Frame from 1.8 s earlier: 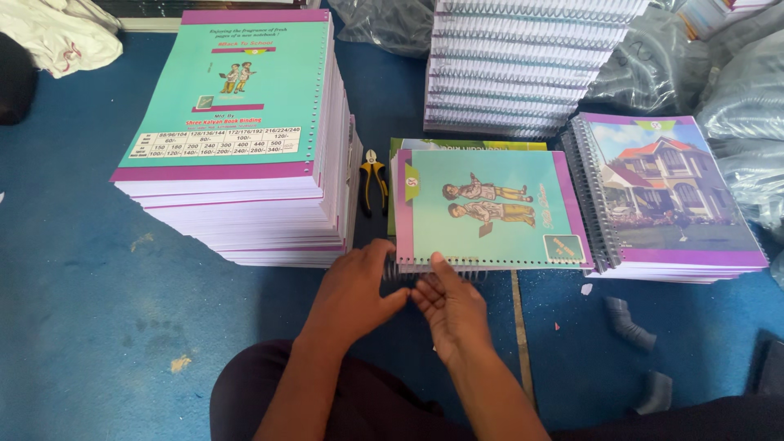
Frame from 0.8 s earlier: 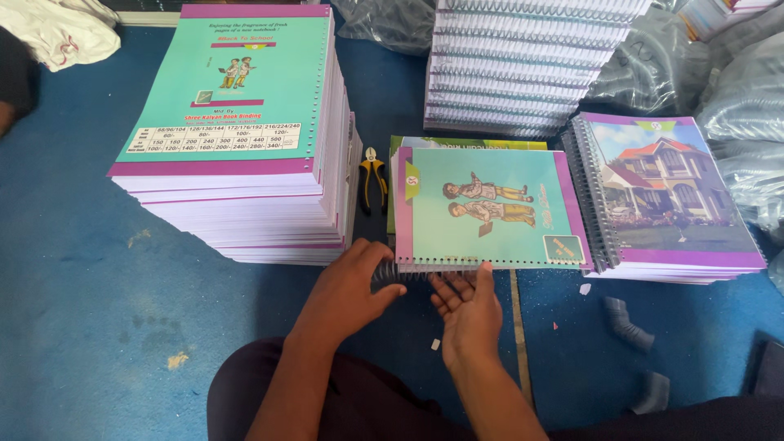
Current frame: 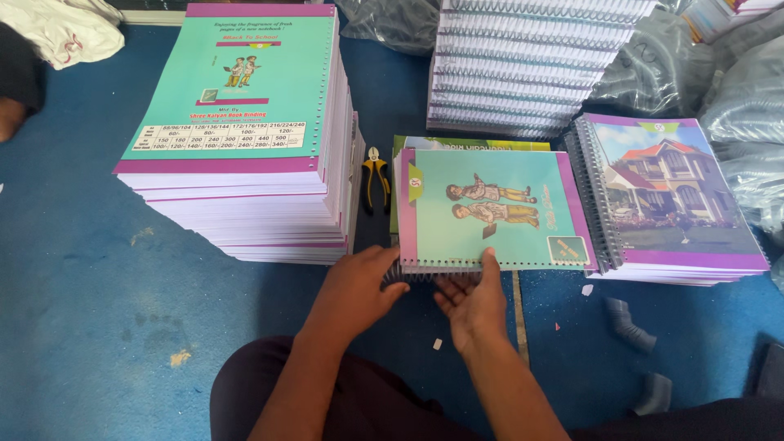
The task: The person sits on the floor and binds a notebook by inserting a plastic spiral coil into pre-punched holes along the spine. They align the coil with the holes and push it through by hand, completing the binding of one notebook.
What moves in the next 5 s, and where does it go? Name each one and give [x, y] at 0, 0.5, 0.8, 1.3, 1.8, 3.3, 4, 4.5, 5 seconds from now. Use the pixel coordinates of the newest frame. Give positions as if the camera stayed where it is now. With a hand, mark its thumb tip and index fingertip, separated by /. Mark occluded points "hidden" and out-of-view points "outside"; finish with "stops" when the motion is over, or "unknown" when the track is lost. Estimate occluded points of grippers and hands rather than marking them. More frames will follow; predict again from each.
left hand: [405, 292]/[401, 252] [405, 294]/[391, 254] [406, 295]/[392, 272] [389, 292]/[387, 261] [389, 277]/[384, 249] [405, 240]/[394, 247] [402, 241]/[412, 246] [413, 248]/[417, 262] [421, 254]/[421, 263]
right hand: [493, 252]/[461, 261] [492, 261]/[469, 253] [491, 247]/[458, 268] [457, 248]/[447, 268] [447, 252]/[442, 268] [462, 269]/[467, 254] [496, 259]/[473, 256] [496, 261]/[481, 252] [478, 256]/[472, 255]

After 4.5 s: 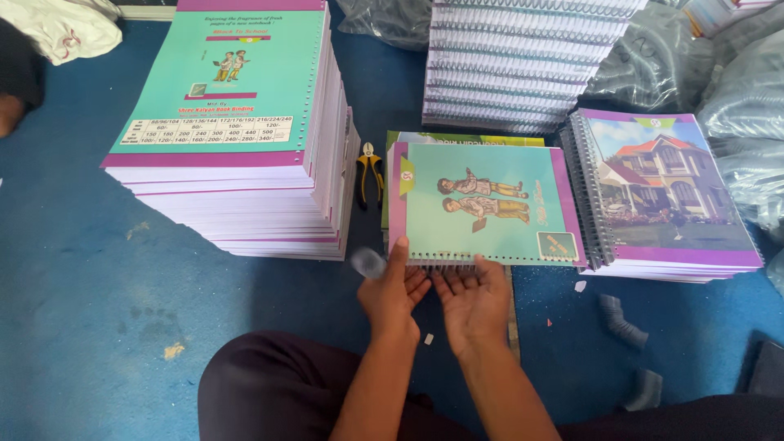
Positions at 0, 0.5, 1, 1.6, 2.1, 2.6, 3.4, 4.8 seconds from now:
right hand: [482, 258]/[468, 250] [465, 254]/[459, 253] [463, 250]/[454, 256] [476, 255]/[461, 257] [489, 250]/[464, 261] [494, 252]/[466, 263] [463, 256]/[462, 259] [469, 259]/[469, 250]

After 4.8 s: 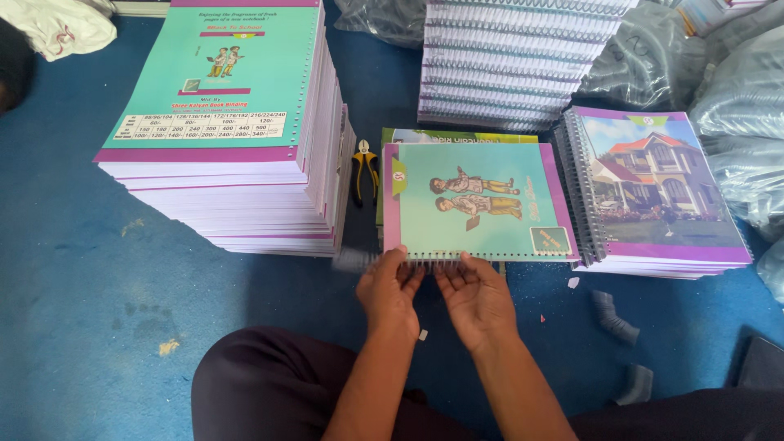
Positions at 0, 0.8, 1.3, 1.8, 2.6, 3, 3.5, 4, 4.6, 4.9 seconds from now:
left hand: [400, 249]/[397, 251] [393, 240]/[396, 255] [401, 242]/[404, 253] [399, 242]/[407, 257] [390, 243]/[401, 246] [401, 238]/[403, 253] [410, 239]/[412, 260] [402, 252]/[402, 252] [400, 255]/[396, 254] [401, 236]/[401, 258]
right hand: [464, 255]/[464, 246] [473, 250]/[458, 254] [464, 255]/[461, 250] [477, 253]/[461, 255] [466, 252]/[461, 249] [458, 259]/[461, 252] [497, 256]/[466, 253] [501, 249]/[468, 266] [505, 246]/[480, 251] [498, 249]/[476, 240]

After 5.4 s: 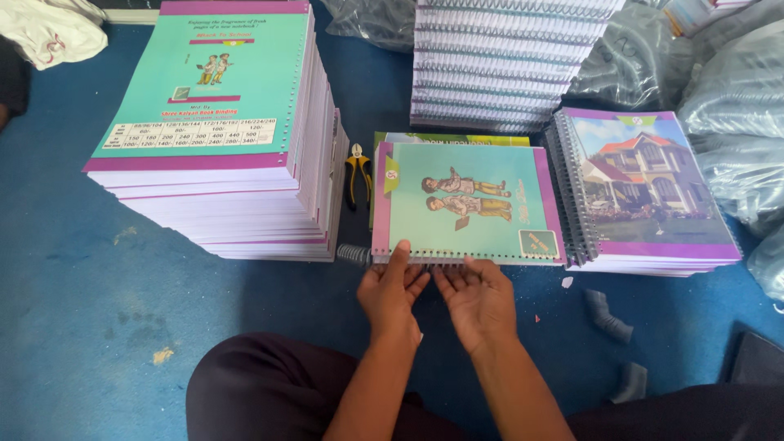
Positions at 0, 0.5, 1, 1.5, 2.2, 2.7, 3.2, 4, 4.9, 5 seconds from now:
right hand: [471, 257]/[465, 247] [465, 252]/[461, 251] [495, 250]/[469, 256] [501, 248]/[481, 255] [484, 251]/[468, 248] [474, 256]/[467, 253] [509, 255]/[482, 255] [502, 248]/[476, 252] [474, 248]/[467, 268] [476, 255]/[468, 258]

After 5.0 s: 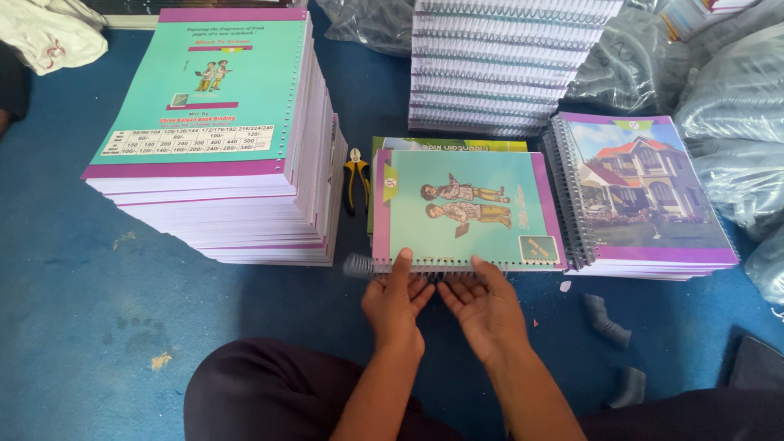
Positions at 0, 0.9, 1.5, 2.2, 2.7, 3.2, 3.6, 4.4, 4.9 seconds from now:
grey plastic spiral coil: [437, 272] [439, 269] [447, 272] [443, 271] [443, 271] [444, 274] [446, 275] [450, 274] [453, 276]
left hand: [404, 252]/[409, 263] [401, 252]/[407, 263] [381, 263]/[398, 260] [394, 257]/[387, 255] [390, 242]/[393, 248] [391, 247]/[395, 251] [399, 245]/[398, 254] [403, 256]/[401, 272] [401, 266]/[401, 263]
right hand: [476, 259]/[468, 262] [493, 260]/[480, 267] [512, 253]/[496, 273] [512, 261]/[496, 259] [507, 247]/[487, 273] [492, 259]/[485, 272] [482, 263]/[478, 271] [520, 259]/[496, 267] [525, 256]/[495, 282]

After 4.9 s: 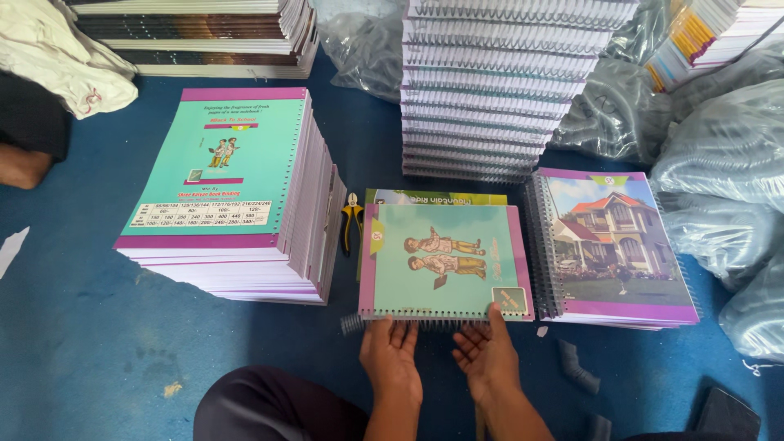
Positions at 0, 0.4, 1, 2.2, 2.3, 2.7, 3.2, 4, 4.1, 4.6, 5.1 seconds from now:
left hand: [384, 314]/[386, 309] [388, 300]/[391, 307] [386, 298]/[390, 304] [374, 305]/[383, 305] [376, 312]/[382, 307] [382, 317]/[381, 309] [383, 315]/[381, 309] [389, 307]/[383, 306] [392, 305]/[384, 303] [393, 297]/[385, 299] [410, 307]/[403, 302]
right hand: [496, 304]/[472, 323] [492, 308]/[476, 309] [477, 312]/[473, 312] [505, 309]/[481, 314] [506, 308]/[483, 313] [503, 307]/[479, 319] [503, 309]/[481, 314] stops

